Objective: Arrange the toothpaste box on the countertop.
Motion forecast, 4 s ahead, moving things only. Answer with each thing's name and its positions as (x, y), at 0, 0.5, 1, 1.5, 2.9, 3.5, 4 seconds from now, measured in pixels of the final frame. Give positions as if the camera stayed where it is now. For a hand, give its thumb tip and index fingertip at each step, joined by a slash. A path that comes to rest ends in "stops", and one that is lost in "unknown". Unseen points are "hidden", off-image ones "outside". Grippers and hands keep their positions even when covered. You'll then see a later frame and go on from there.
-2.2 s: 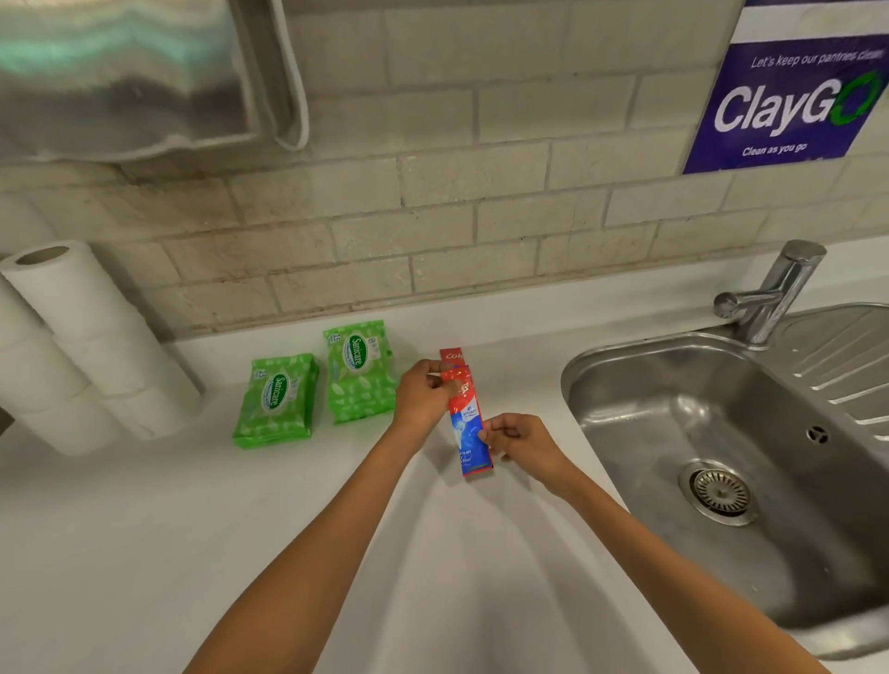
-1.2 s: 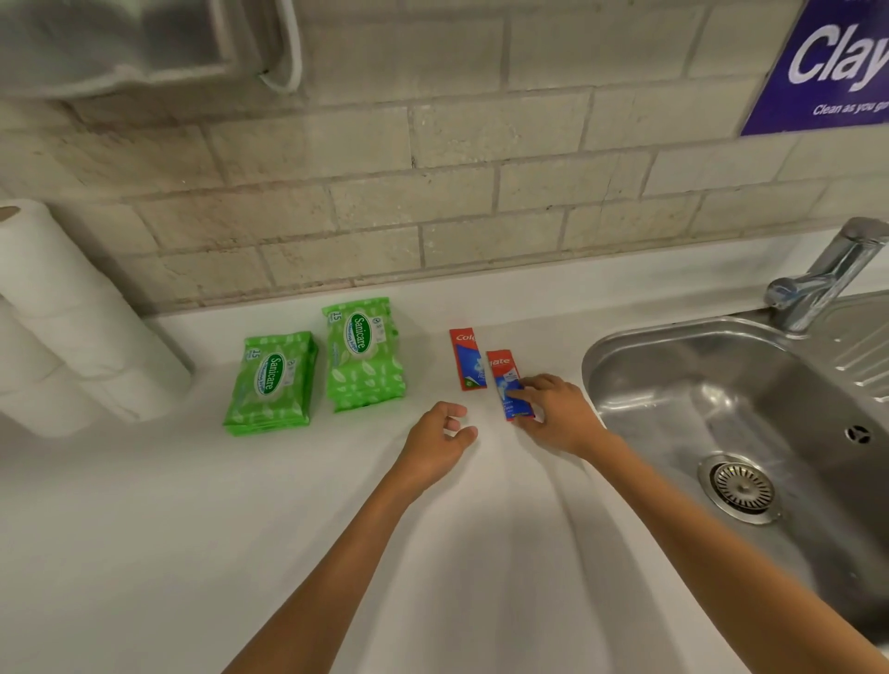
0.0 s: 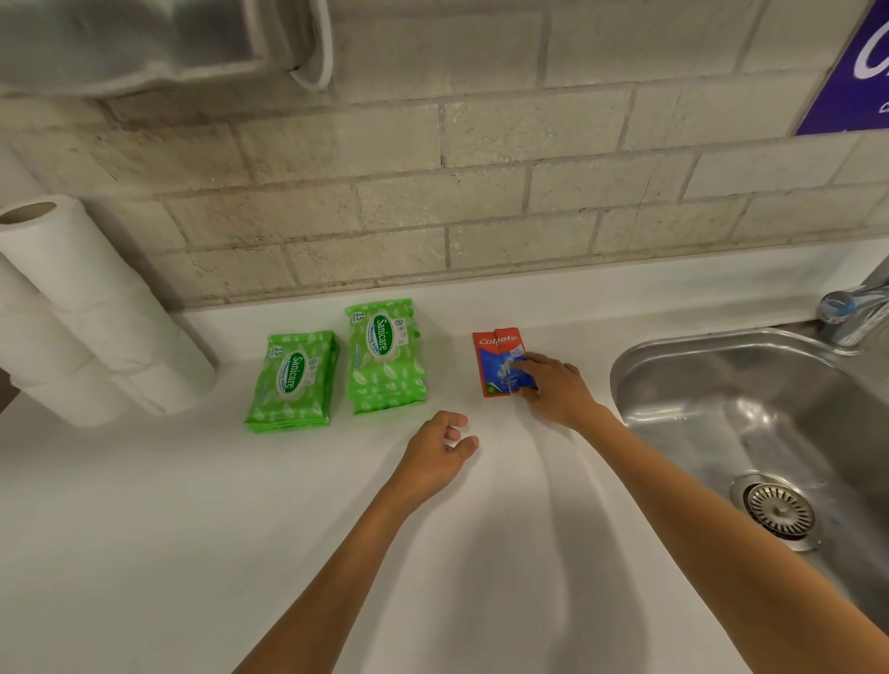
red and blue Colgate toothpaste sachet: hidden outside outside outside outside outside (422, 571)
left hand: (474, 433)/(466, 418) (439, 461)/(429, 439) (330, 631)/(324, 582) outside outside outside (418, 590)/(404, 591)
right hand: (521, 385)/(514, 360) (465, 428)/(462, 411) (362, 555)/(362, 532) (312, 658)/(321, 625) outside outside/(396, 659) (438, 606)/(443, 584)

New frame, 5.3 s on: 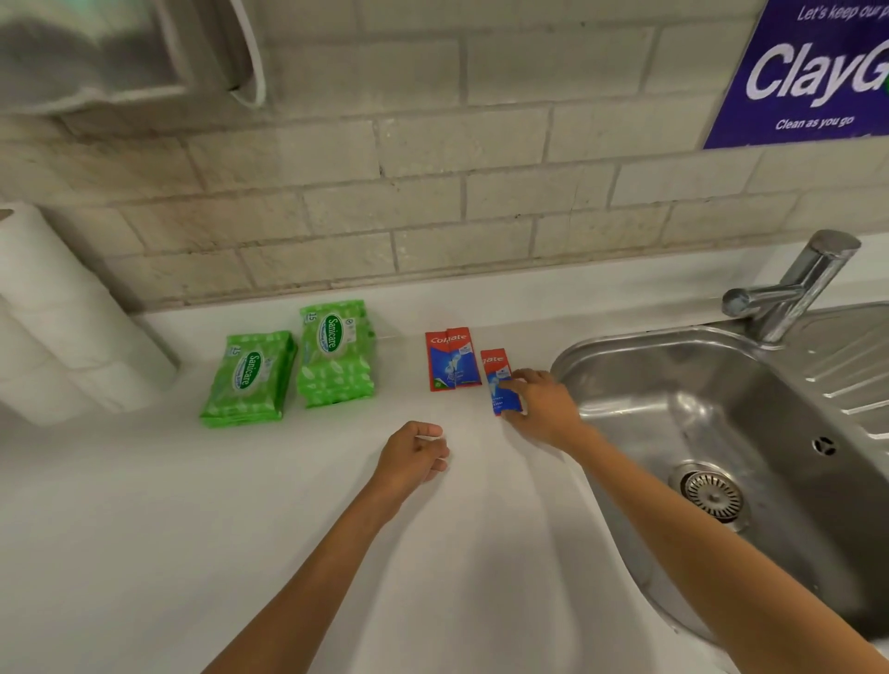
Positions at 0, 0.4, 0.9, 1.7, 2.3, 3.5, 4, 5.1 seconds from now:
red and blue Colgate toothpaste sachet: (500, 381) (495, 363) (486, 355) stops
red and blue Colgate toothpaste sachet: outside outside outside outside outside outside outside (491, 386)
left hand: (440, 441)/(442, 433) (435, 439)/(436, 430) (434, 429)/(434, 420) (389, 432)/(389, 420) (59, 562)/(76, 537) outside outside (405, 441)/(404, 429)
right hand: (503, 409)/(501, 378) (498, 387)/(493, 368) (493, 376)/(485, 357) (431, 398)/(430, 382) (99, 543)/(110, 530) outside outside/(33, 556) (500, 394)/(509, 405)

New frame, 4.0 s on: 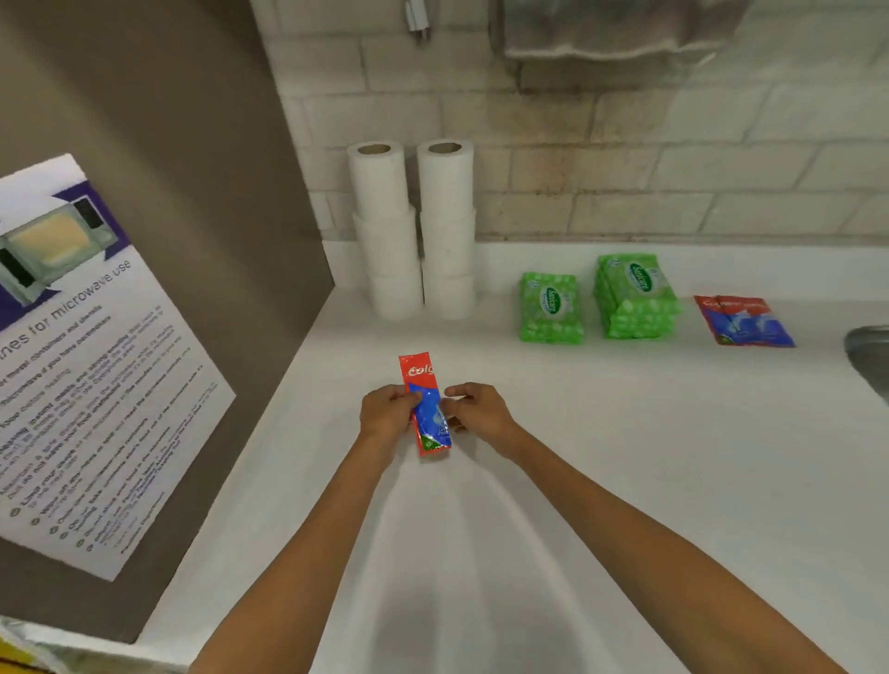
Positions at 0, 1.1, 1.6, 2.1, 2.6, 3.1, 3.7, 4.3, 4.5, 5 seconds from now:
red and blue Colgate toothpaste sachet: (425, 404) (857, 342) (873, 316) (861, 319) (848, 312) (857, 311) (878, 309) (847, 302) stops
left hand: (417, 395)/(413, 395) (748, 376)/(742, 367) (764, 356)/(758, 349) (775, 361)/(773, 355) (771, 357)/(766, 351) (764, 356)/(757, 351) (754, 355)/(739, 334) (760, 343)/(749, 312) (760, 344)/(747, 315) (746, 342)/(737, 315)
right hand: (440, 406)/(446, 400) (823, 357)/(822, 371) (836, 339)/(858, 345) (815, 351)/(804, 332) (808, 344)/(795, 329) (812, 342)/(798, 323) (791, 355)/(794, 327) (778, 340)/(774, 317) stops

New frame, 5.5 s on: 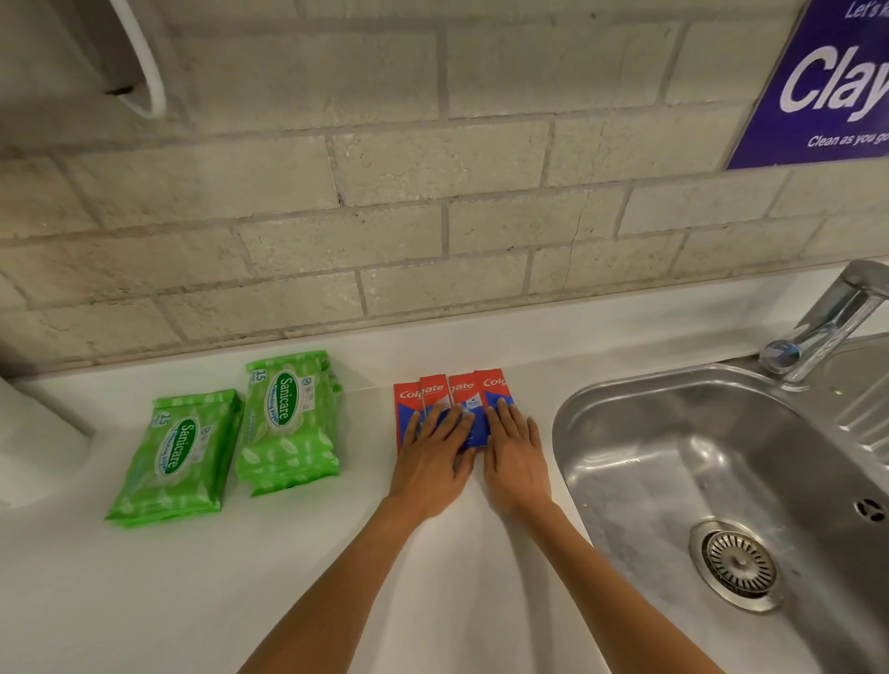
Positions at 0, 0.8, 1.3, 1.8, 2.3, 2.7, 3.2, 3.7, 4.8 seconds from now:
left hand: (473, 443)/(466, 405) (473, 440)/(463, 398) (445, 439)/(437, 402) (447, 439)/(439, 403) (417, 434)/(408, 399) (420, 434)/(409, 400) (421, 434)/(411, 400) (404, 457)/(410, 436) (260, 423)/(276, 413)
right hand: (485, 436)/(489, 399) (486, 434)/(489, 397) (469, 443)/(466, 405) (469, 442)/(464, 406) (476, 438)/(486, 400) (476, 437)/(486, 400) (476, 437)/(486, 399) (446, 433)/(448, 406) (314, 403)/(314, 399)

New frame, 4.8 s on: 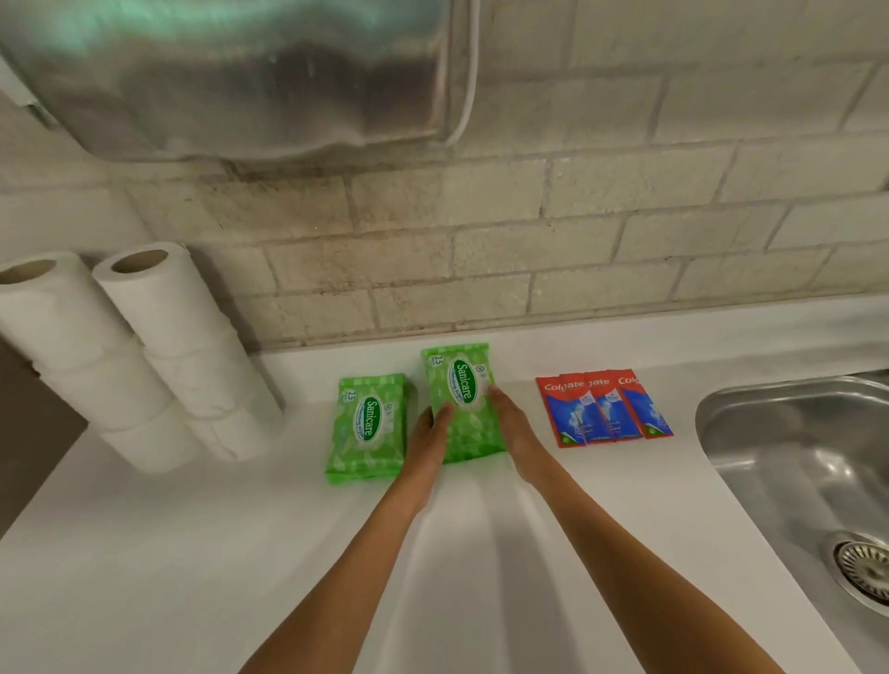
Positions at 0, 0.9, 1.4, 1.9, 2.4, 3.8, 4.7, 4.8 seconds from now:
green Sanicare wipes pack: (464, 397) (458, 392) (383, 381) (370, 419) stops
green Sanicare wipes pack: hidden hidden (463, 405) (465, 405) (466, 406) (446, 406) stops
left hand: (447, 403)/(447, 397) (456, 391)/(443, 399) (373, 390)/(370, 395) (350, 420)/(349, 430) (356, 422)/(340, 423) (376, 480)/(357, 443) (321, 495)/(311, 461) (287, 503)/(286, 479)
right hand: (486, 389)/(474, 387) (481, 380)/(481, 371) (481, 381)/(490, 365) (490, 400)/(504, 385) (472, 404)/(468, 397) (440, 446)/(462, 415) (420, 443)/(438, 408) (386, 442)/(391, 420)

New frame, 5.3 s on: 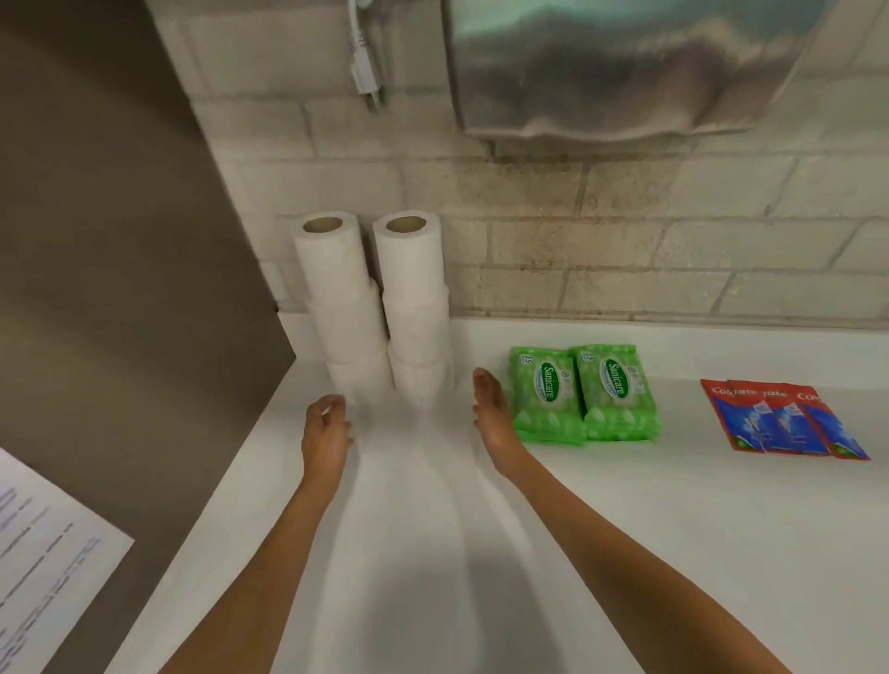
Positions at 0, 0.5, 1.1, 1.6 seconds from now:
left hand: (339, 398)/(338, 395) (315, 335)/(327, 343) (312, 332)/(325, 336) (310, 343)/(321, 349)
right hand: (477, 370)/(476, 367) (440, 340)/(452, 334) (425, 340)/(439, 336) (430, 346)/(455, 343)

